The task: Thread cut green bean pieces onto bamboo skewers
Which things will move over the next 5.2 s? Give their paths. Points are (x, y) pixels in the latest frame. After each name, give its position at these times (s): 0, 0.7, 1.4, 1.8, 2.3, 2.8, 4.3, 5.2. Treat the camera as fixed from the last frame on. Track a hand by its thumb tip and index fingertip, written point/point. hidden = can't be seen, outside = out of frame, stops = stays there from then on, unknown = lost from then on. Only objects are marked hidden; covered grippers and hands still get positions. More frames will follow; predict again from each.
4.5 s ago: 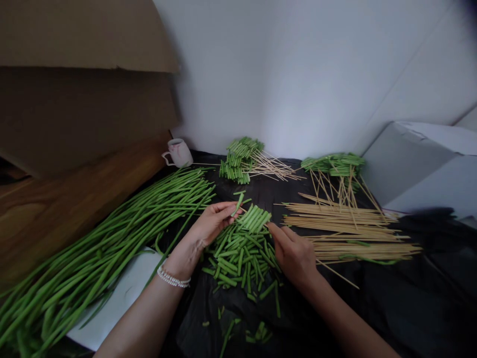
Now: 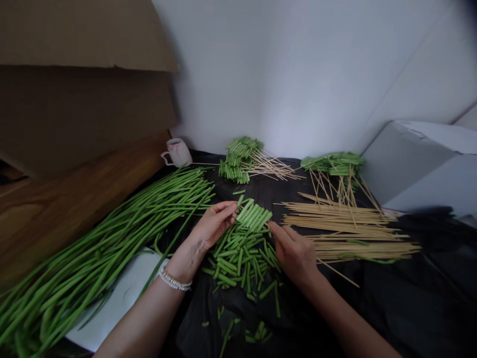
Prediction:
bamboo skewer loaded with green beans: (258, 219) (258, 220) (257, 219) (254, 217) (254, 216) (231, 200) hidden (348, 171)
left hand: (239, 207)/(239, 206) (239, 208)/(239, 205) (240, 208)/(239, 206) (237, 206)/(234, 205) (238, 206)/(237, 206) (223, 195)/(221, 193) (231, 200)/(233, 197) (233, 203)/(234, 199)
right hand: (279, 234)/(268, 223) (279, 234)/(267, 224) (276, 233)/(267, 222) (277, 234)/(268, 227) (277, 234)/(267, 227) (287, 228)/(276, 217) unknown

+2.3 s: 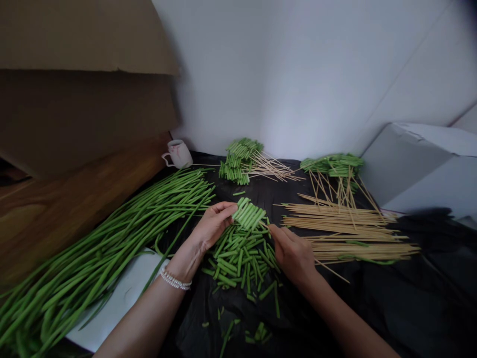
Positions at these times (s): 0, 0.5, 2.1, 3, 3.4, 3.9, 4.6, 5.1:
bamboo skewer loaded with green beans: (254, 217) (231, 200) hidden (346, 172) stops
bamboo skewer: hidden hidden hidden hidden hidden (290, 217) (279, 221) (277, 223)
left hand: (238, 207)/(237, 207) (223, 196)/(221, 194) (231, 201)/(233, 198) (233, 203)/(234, 200) (234, 204)/(235, 200) (232, 203)/(233, 203) (238, 225)/(240, 225) (244, 227)/(246, 223)
right hand: (277, 235)/(267, 228) (287, 229)/(276, 218) unknown

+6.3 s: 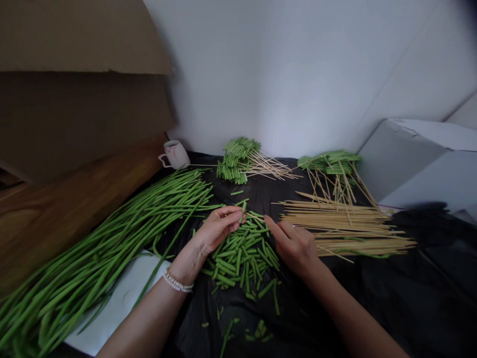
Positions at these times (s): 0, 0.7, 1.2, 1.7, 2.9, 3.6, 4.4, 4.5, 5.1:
cut green bean piece: (244, 208) (246, 210) (247, 213) (249, 215) (258, 209) (260, 208) (262, 206) (260, 208) (253, 214)
cut green bean piece: hidden hidden hidden hidden hidden hidden (244, 210) (239, 203) (236, 201)
left hand: (243, 214)/(244, 212) (246, 217)/(244, 213) (248, 219)/(244, 216) (252, 225)/(248, 221) (227, 246)/(239, 235) (251, 270)/(263, 265) (241, 214)/(242, 212) (238, 209)/(239, 206) (237, 208)/(238, 204)
right hand: (280, 230)/(266, 218) (278, 231)/(265, 219) (276, 234)/(263, 221) (273, 235)/(262, 225) (282, 226)/(273, 216) (283, 224)/(275, 215) (284, 223)/(277, 214) (282, 225)/(275, 215) (278, 231)/(267, 221)

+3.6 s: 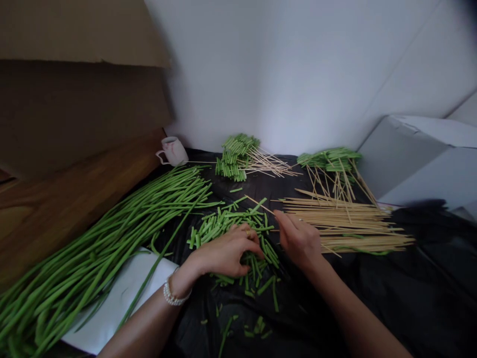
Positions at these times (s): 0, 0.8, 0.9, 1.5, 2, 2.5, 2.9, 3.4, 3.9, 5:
bamboo skewer: (279, 217) (279, 214) (276, 216) (271, 221) (271, 222) (271, 224) (271, 228) (278, 217) stops
cut green bean piece: (259, 205) (261, 203) (259, 205) (252, 211) (251, 212) (252, 214) (252, 216) (262, 206) stops
cut green bean piece: hidden (242, 208) (238, 200) (234, 198) (235, 200) (238, 203) (248, 212) (259, 203) stops
left hand: (250, 268)/(262, 262) (239, 211)/(241, 210) (237, 206)/(238, 203) (235, 205)/(237, 201) (236, 207)/(236, 205) (240, 210)/(239, 209) (247, 218)/(246, 217) (255, 232)/(253, 229) (253, 272)/(261, 273) (240, 207)/(238, 204)
right hand: (282, 221)/(274, 212) (283, 220)/(276, 211) (281, 222)/(274, 213) (277, 228)/(266, 218) (279, 230)/(266, 220) (277, 232)/(265, 222) (273, 232)/(262, 224) (284, 222)/(275, 212) stops

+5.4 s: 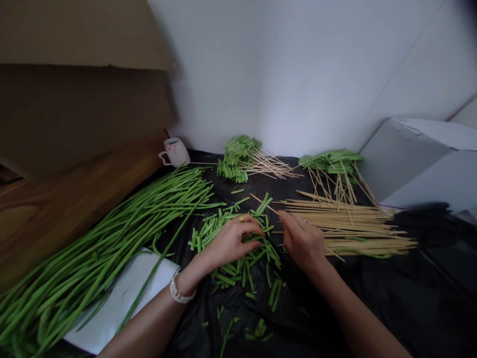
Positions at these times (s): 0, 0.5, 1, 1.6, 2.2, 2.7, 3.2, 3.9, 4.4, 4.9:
bamboo skewer: (281, 217) (282, 217) (279, 216) (272, 221) (273, 222) (271, 225) (273, 224) (271, 226) stops
cut green bean piece: (265, 206) (266, 205) (265, 205) (256, 213) (256, 213) (254, 215) (256, 213) hidden hidden hidden
cut green bean piece: (263, 202) (263, 202) (262, 202) (253, 210) (253, 210) (251, 212) (252, 211) hidden hidden hidden
cut green bean piece: hidden hidden (239, 201) (237, 203) (238, 199) (239, 209) (239, 200) (240, 204) (243, 206) (249, 211)
left hand: (261, 242)/(264, 238) (274, 272)/(272, 275) (243, 209)/(240, 206) (238, 206)/(240, 202) (238, 206)/(240, 202) (243, 210)/(243, 207) (238, 206)/(239, 203) (241, 209)/(240, 207) (244, 210)/(244, 211) (248, 217)/(248, 216)
right hand: (286, 222)/(279, 212) (286, 221)/(279, 212) (284, 222)/(277, 213) (278, 230)/(268, 220) (278, 230)/(268, 220) (277, 231)/(267, 221) (278, 231)/(267, 221) (277, 232)/(266, 224) stops

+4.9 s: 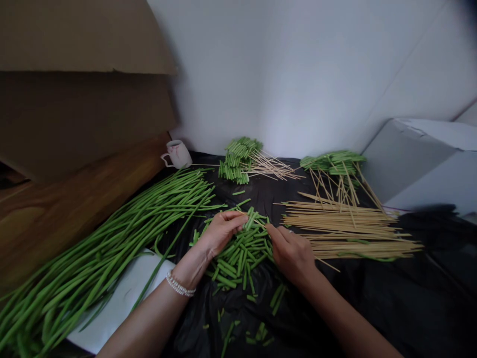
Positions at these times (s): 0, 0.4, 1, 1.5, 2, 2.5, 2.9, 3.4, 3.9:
bamboo skewer: (271, 231) (281, 220) (279, 221) (279, 221) (279, 220) (273, 227) stops
cut green bean piece: (250, 213) (261, 204) (259, 206) (258, 206) (260, 205) (252, 212) stops
left hand: (250, 219)/(249, 218) (261, 240)/(259, 241) (256, 247)/(255, 249) (258, 249)/(256, 253) (243, 213)/(243, 207) (237, 207)/(239, 203) (239, 208)/(240, 205) (240, 210)/(240, 207) (244, 213)/(243, 213)
right hand: (275, 235)/(265, 227) (285, 227)/(278, 216) (284, 227)/(275, 219) (282, 227)/(275, 218) (285, 227)/(277, 217) (278, 233)/(268, 224) stops

